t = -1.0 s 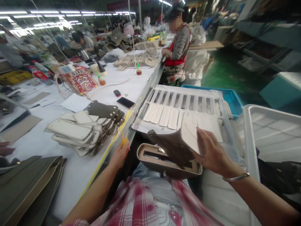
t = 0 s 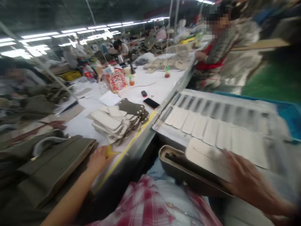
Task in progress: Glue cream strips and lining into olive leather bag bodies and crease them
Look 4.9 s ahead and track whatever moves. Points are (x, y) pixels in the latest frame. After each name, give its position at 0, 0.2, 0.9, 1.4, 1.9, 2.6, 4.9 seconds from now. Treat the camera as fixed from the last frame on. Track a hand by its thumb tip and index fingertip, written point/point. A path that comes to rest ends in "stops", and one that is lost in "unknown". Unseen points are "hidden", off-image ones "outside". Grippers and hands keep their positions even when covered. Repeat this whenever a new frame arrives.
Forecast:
olive leather bag body: (194, 178) (193, 178) (191, 177) (196, 175) (197, 176) (199, 176) (201, 179)
cream strip with olive backing: (206, 160) (202, 162) (191, 166) (193, 167) (200, 172) stops
left hand: (114, 155)/(108, 147) (123, 154)/(119, 145) (171, 157)/(170, 145) (189, 174)/(188, 174) (213, 183)/(227, 181) (214, 184)/(224, 180) (165, 150)/(160, 156)

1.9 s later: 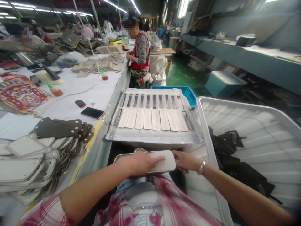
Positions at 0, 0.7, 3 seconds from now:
left hand: (155, 166)/(163, 157) (157, 166)/(163, 157) (113, 161)/(112, 169)

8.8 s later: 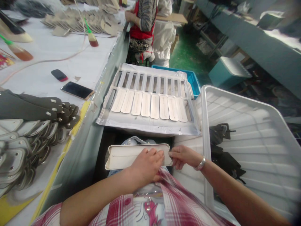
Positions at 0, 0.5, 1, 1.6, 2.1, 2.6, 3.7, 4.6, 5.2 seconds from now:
olive leather bag body: (139, 161) (144, 159) (141, 157) (145, 160) (146, 161) (143, 158) (140, 157) (140, 159) (141, 161)
cream strip with olive backing: (139, 157) (144, 154) (141, 155) (146, 160) (147, 163) (143, 160) stops
left hand: (163, 178)/(164, 156) (98, 146)/(95, 151) (112, 154)/(108, 155) (157, 149)/(163, 148) unknown
right hand: (165, 153)/(172, 158) (165, 155)/(173, 159) (164, 153)/(173, 158) (167, 146)/(164, 149) (167, 149)/(167, 152) (161, 146)/(158, 145) (124, 146)/(121, 149) (162, 147)/(155, 139) (171, 168)/(169, 169)

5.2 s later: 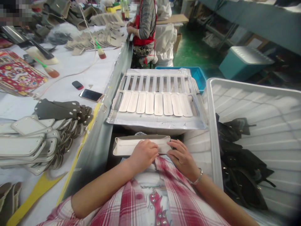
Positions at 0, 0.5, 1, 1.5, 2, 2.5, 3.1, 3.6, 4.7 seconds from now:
left hand: (158, 154)/(158, 155) (159, 151)/(157, 152) (157, 149)/(156, 149) (157, 152)/(155, 151) (159, 155)/(156, 151) (161, 151)/(158, 151) (160, 150)/(158, 149) (160, 149)/(158, 149) (140, 148)/(141, 142)
right hand: (170, 154)/(168, 155) (166, 152)/(171, 157) (161, 148)/(159, 161) (164, 152)/(169, 154) (166, 153)/(167, 157) (168, 153)/(168, 156) (166, 152)/(171, 160) (163, 150)/(161, 160) (147, 148)/(142, 157)

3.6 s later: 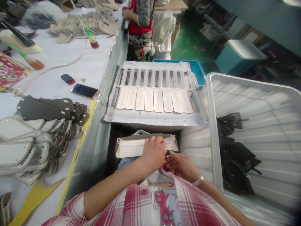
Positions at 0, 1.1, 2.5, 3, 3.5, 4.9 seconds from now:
yellow plastic creasing tool: (33, 198) (33, 198) (33, 198) (33, 198) (15, 223) (183, 142)
olive leather bag body: (147, 147) (144, 146) (138, 150) (142, 153) (152, 147) (153, 148)
cream strip with olive backing: (147, 146) (144, 144) (138, 146) (142, 148) (151, 143) (152, 145)
left hand: (166, 150)/(163, 149) (146, 150)/(145, 143) (113, 152)/(114, 155) (117, 155)/(119, 146) (55, 197)/(37, 186) (172, 142)/(182, 139)
right hand: (169, 151)/(168, 162) (152, 149)/(148, 159) unknown

